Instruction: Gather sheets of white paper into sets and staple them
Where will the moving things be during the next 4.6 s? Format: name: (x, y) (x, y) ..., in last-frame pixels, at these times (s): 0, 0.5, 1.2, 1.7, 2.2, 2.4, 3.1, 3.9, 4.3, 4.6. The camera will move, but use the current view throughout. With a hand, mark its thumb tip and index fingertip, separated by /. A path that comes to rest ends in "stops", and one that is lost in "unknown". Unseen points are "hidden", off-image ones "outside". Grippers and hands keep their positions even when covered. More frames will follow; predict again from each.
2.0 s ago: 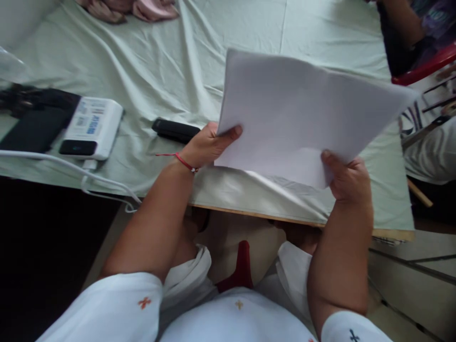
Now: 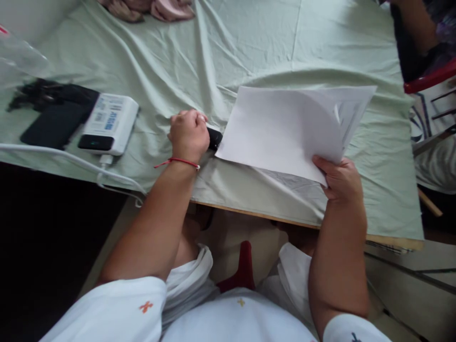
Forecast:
stack of white paper sheets: (289, 130) (289, 130) (291, 127) (299, 133) (327, 119) (316, 128) (317, 129) (314, 131) (310, 132) (317, 124)
black stapler: (210, 139) (209, 137) (210, 139) (193, 130) stops
left hand: (204, 116)/(209, 124) (213, 112)/(215, 112) (214, 120)/(218, 115) (206, 113)/(206, 100) (250, 127)/(246, 123) (257, 143)/(249, 142) (255, 135)/(240, 150) (251, 131)/(240, 149) (246, 130)/(236, 137) (245, 129)/(237, 136)
right hand: (309, 156)/(318, 156) (308, 154)/(316, 155) (309, 152)/(316, 153) (322, 156)/(329, 157) (347, 160)/(355, 156) (341, 160)/(347, 157) (342, 156)/(348, 153) (347, 152)/(351, 152) (346, 152)/(344, 152) (352, 151)/(349, 152)

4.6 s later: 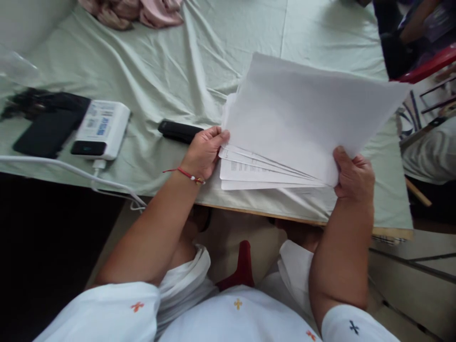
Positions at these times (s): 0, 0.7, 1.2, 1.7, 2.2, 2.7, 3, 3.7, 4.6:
stack of white paper sheets: (303, 122) (317, 84) (306, 128) (315, 142) (303, 114) (295, 122) (309, 114) (297, 115) (300, 125)
left hand: (235, 130)/(227, 137) (233, 129)/(223, 120) (248, 137)/(244, 121) (251, 149)/(245, 142) (252, 130)/(248, 129) (248, 129)/(246, 130) (253, 141)/(249, 140) (250, 141)/(250, 140) (209, 107)/(217, 130)
right hand: (337, 146)/(335, 147) (332, 158)/(350, 148) (324, 160)/(339, 148) (319, 160)/(337, 154) unknown

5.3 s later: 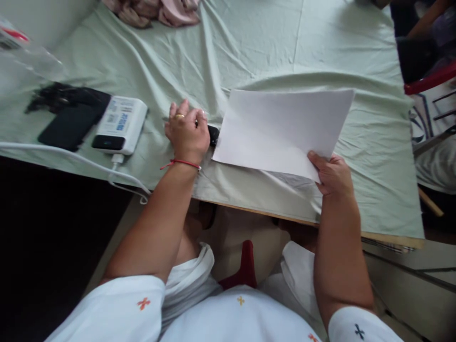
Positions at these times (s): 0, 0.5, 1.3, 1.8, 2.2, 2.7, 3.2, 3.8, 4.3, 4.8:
stack of white paper sheets: (281, 131) (282, 130) (284, 128) (287, 131) (307, 133) (311, 139) (301, 129) (293, 121) (284, 140) (290, 129)
black stapler: (209, 135) (210, 136) (211, 139) (212, 139) (191, 129) stops
left hand: (207, 111)/(211, 115) (213, 118)/(214, 114) (215, 124)/(217, 111) (213, 121)/(215, 115) (213, 107)/(207, 102) (254, 142)/(246, 128) (253, 130)/(242, 138) (243, 127)/(237, 132) (239, 131)/(226, 143) (238, 132)/(227, 143)
right hand: (305, 150)/(310, 154) (305, 149)/(310, 152) (307, 149)/(312, 151) (308, 156)/(313, 155) (327, 160)/(333, 159) (336, 161)/(343, 160) (335, 144)/(339, 146) (325, 137)/(330, 140) (324, 149)/(326, 147) (330, 144)/(334, 142)

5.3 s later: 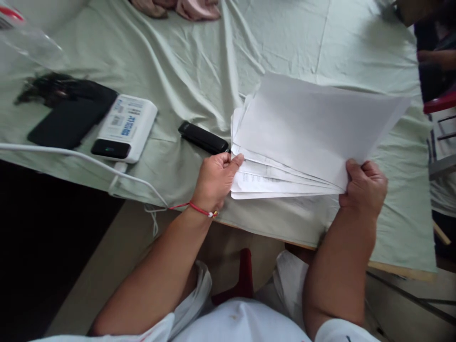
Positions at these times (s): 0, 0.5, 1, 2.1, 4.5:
stack of white paper sheets: (308, 136) (311, 131) (300, 143) (312, 133) (319, 139)
left hand: (251, 153)/(235, 170) (245, 146)/(233, 169) (251, 169)/(240, 166) (243, 158)/(242, 168) (254, 152)/(254, 161)
right hand: (348, 160)/(351, 160) (347, 158)/(350, 159) (343, 159)/(346, 159) (362, 170)/(367, 168) (347, 174)/(351, 172)

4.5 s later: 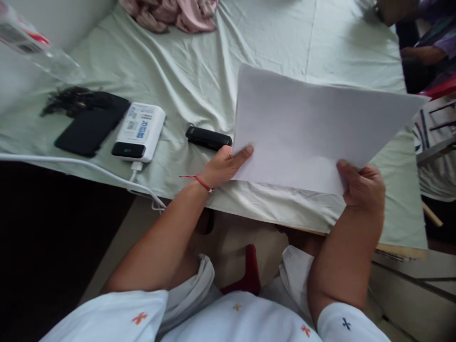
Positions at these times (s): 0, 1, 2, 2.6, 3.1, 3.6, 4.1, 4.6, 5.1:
stack of white paper sheets: (310, 131) (316, 135) (301, 142) (290, 141) (293, 137) (294, 138) (310, 139) (326, 150) (326, 153)
left hand: (254, 146)/(254, 155) (247, 132)/(243, 162) (205, 130)/(210, 138) (218, 140)/(221, 131) (222, 144)/(222, 135) (222, 147)/(224, 140) (223, 144)/(223, 138) (262, 157)/(252, 151) (280, 163)/(264, 170)
right hand: (337, 161)/(342, 160) (332, 163)/(337, 164) (322, 165)/(329, 164) (312, 160)/(319, 161) (310, 159)/(318, 159) (310, 159)/(318, 158) (328, 165)/(335, 163) (348, 178)/(353, 174) (350, 175)/(354, 173)

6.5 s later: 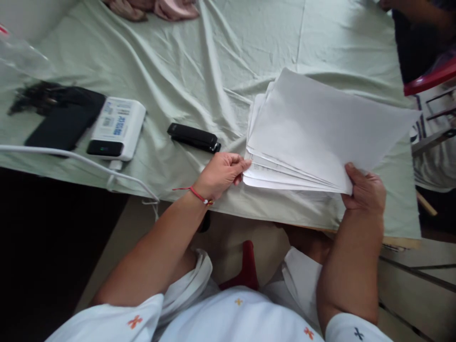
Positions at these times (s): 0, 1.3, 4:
left hand: (264, 160)/(242, 174) (243, 133)/(236, 155) (252, 145)/(255, 144)
right hand: (344, 164)/(350, 161) (338, 172)/(347, 169) (337, 166)/(352, 159)

